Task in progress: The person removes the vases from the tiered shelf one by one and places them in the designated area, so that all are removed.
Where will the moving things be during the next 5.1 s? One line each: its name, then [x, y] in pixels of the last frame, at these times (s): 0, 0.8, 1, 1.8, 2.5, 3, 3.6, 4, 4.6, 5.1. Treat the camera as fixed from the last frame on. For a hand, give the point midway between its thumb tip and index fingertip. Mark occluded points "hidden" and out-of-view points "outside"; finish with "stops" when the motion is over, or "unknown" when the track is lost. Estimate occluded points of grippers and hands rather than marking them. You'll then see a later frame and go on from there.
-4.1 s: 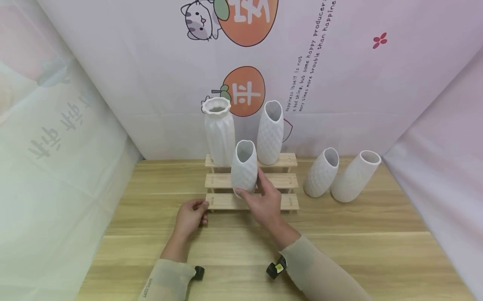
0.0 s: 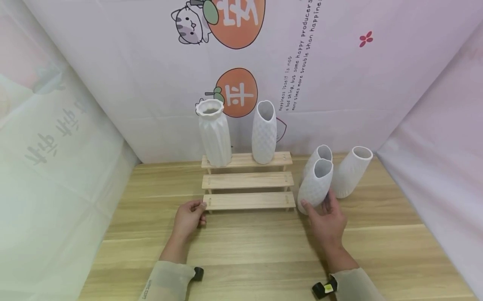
right hand: [319, 194] [318, 198] [318, 199] [324, 203] [316, 216] [292, 207] [280, 188] [275, 175] [273, 158] [271, 145]

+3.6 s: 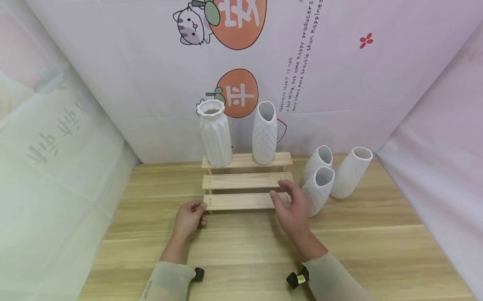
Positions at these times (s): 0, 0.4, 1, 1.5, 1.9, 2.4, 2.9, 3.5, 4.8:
tall white diamond-patterned vase: [265, 134] [265, 134] [265, 134] [265, 134] [265, 133] [265, 133] [267, 136] [267, 143] [285, 154]
right hand: [281, 188] [275, 175] [274, 158] [271, 146] [270, 140] [269, 138] [270, 140] [271, 148] [286, 161]

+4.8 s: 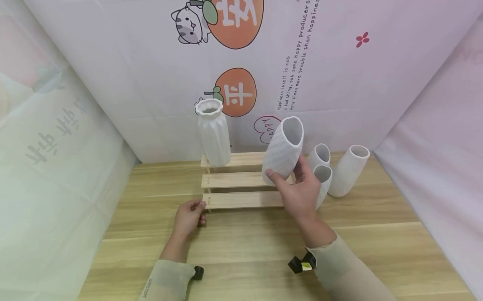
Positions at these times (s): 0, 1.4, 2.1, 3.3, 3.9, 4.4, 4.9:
tall white diamond-patterned vase: [283, 152] [338, 132] [365, 134] [374, 161] [357, 180] [351, 187] [347, 193]
right hand: [284, 159] [335, 139] [360, 140] [366, 169] [356, 185] [352, 191] [350, 197]

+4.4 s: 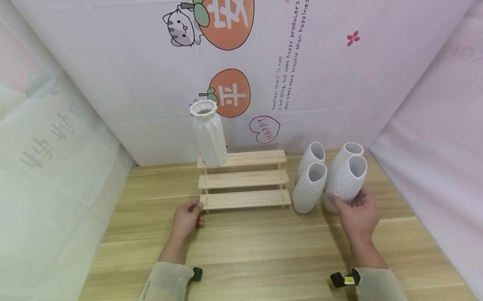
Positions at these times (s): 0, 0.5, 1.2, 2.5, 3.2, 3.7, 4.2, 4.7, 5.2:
tall white diamond-patterned vase: [345, 184] [342, 190] stops
right hand: [348, 189] [345, 194] [345, 196] [360, 180] [361, 161] [350, 151] [331, 147] [316, 148] [289, 148]

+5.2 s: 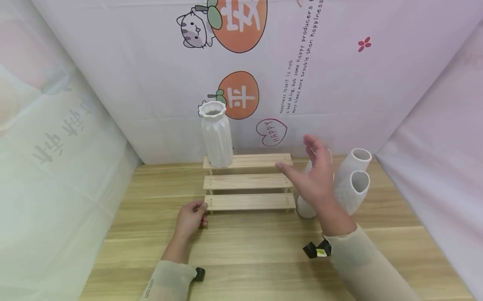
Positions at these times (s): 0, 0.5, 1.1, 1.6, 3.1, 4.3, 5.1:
white ribbed vase with scalloped rim: [217, 136] [217, 136] [217, 136] [217, 136] [216, 134] [219, 136] [229, 143]
right hand: [297, 151] [270, 154] [256, 155] [243, 157] [225, 147] [227, 148] [234, 157]

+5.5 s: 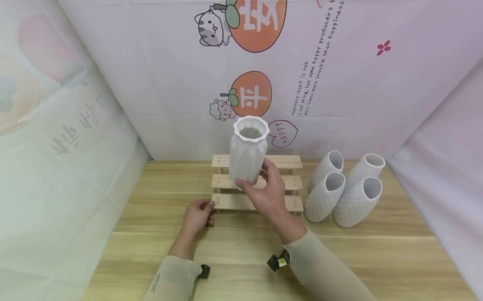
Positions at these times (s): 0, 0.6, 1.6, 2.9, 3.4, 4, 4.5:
white ribbed vase with scalloped rim: [248, 154] [267, 169] [288, 185] [318, 206] [334, 214] [354, 218] [355, 216]
right hand: [251, 168] [268, 185] [285, 198] [313, 221] [328, 229] [347, 231] [352, 230]

